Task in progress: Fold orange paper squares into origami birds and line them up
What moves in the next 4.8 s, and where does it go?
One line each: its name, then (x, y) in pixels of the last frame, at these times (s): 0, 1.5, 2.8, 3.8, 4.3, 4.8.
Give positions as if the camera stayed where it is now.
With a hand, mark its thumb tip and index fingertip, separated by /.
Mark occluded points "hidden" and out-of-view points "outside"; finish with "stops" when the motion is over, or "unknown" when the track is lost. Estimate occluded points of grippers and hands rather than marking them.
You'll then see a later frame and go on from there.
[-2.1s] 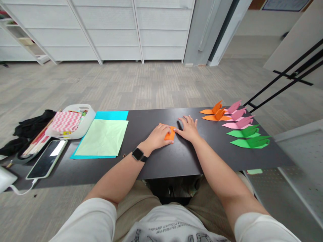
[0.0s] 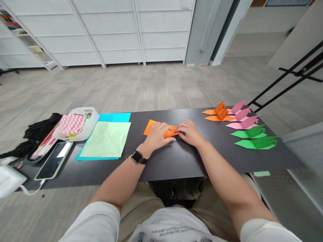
partly folded orange paper square: (163, 130) (172, 132) (172, 132) (171, 132) (172, 128) (172, 126)
left hand: (175, 138)/(172, 133) (170, 140)/(172, 134) (172, 140)/(173, 132) (173, 139)/(174, 130) (168, 137)/(169, 132) (166, 131)/(168, 126)
right hand: (178, 133)/(174, 133) (180, 129)/(178, 124) (175, 134)/(183, 117) (177, 129)/(175, 127) (181, 128)/(179, 126) (182, 128)/(180, 126)

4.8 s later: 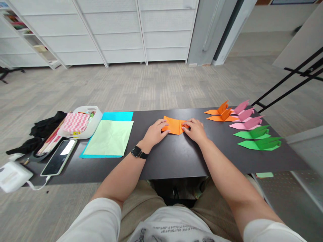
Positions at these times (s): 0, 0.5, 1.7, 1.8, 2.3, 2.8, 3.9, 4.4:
partly folded orange paper square: (174, 126) (175, 125) (177, 122) (170, 121) (174, 126) (173, 124) (175, 131) (175, 132)
left hand: (168, 131)/(170, 126) (162, 123)/(165, 122) (164, 121)/(163, 123) (159, 118)/(159, 118) (164, 126)/(165, 121) (166, 130)/(170, 127) (173, 141)/(171, 138) (173, 141)/(171, 138)
right hand: (184, 127)/(182, 125) (185, 128)/(180, 125) (192, 120)/(191, 120) (196, 117)/(194, 118) (190, 125)/(185, 119) (187, 125)/(184, 125) (185, 129)/(182, 126) (184, 129)/(181, 123)

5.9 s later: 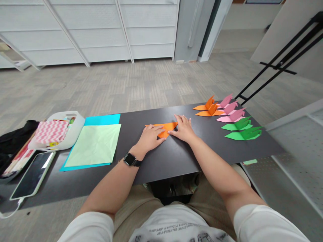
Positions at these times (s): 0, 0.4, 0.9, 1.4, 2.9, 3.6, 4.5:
partly folded orange paper square: (165, 130) (165, 130) (165, 130) (166, 130) (166, 120) (165, 117) (165, 139)
left hand: (166, 138)/(166, 131) (166, 138)/(166, 132) (165, 139)/(167, 132) (163, 138)/(168, 136) (156, 122)/(158, 121) (154, 122)/(154, 120) (163, 130)/(162, 125)
right hand: (169, 132)/(174, 115) (175, 125)/(182, 113) (184, 118)/(185, 111) (172, 127)/(171, 126) (173, 124)/(170, 122) (172, 126)/(169, 127) (169, 126)/(167, 126)

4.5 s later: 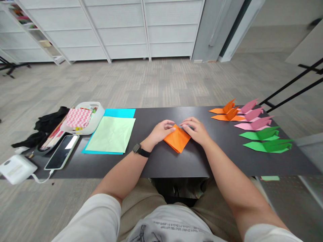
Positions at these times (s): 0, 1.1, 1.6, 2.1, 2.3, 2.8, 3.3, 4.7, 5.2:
partly folded orange paper square: (177, 138) (176, 138) (175, 138) (176, 138) (178, 139) (178, 139) (179, 138) (177, 131) (178, 132)
left hand: (176, 129)/(175, 124) (171, 129)/(178, 128) (168, 134)/(172, 135) (171, 133)/(175, 129) (177, 134)/(181, 124) (175, 137)/(179, 129) (175, 136)/(178, 128) (173, 133)/(178, 133) (174, 134)/(176, 135)
right hand: (183, 126)/(180, 126) (178, 131)/(175, 128) (179, 131)/(176, 128) (178, 132)/(176, 127) (179, 132)/(176, 127) (181, 133)/(179, 131) (195, 137)/(193, 136) (183, 129)/(180, 129) (184, 129)/(183, 128)

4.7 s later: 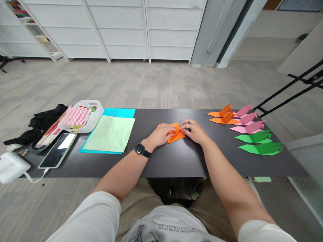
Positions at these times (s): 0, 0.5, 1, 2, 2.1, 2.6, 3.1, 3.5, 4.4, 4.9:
left hand: (172, 134)/(177, 134) (173, 135)/(175, 136) (177, 135)/(175, 136) (178, 136)/(177, 129) (177, 134)/(177, 129) (175, 131)/(177, 129) (176, 133)/(177, 129) (162, 127)/(167, 126) (170, 128)/(170, 128) (168, 129)/(168, 129)
right hand: (182, 130)/(179, 130) (183, 130)/(182, 130) (182, 129)/(181, 129) (183, 125)/(183, 125) (182, 126)/(182, 126) (179, 135)/(179, 127) (180, 131)/(180, 125) (182, 130)/(181, 125) (180, 134)/(178, 129) (177, 135)/(177, 131)

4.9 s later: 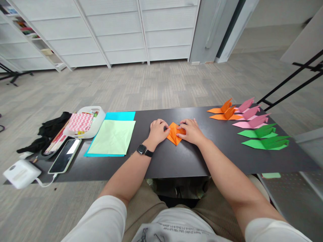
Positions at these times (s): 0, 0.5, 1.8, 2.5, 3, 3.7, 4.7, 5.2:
left hand: (168, 129)/(168, 129) (170, 130)/(171, 130) (173, 137)/(173, 133) (165, 132)/(167, 133) (168, 131)/(174, 128) (174, 134)/(174, 130) (176, 141)/(176, 130) (175, 139)/(173, 132)

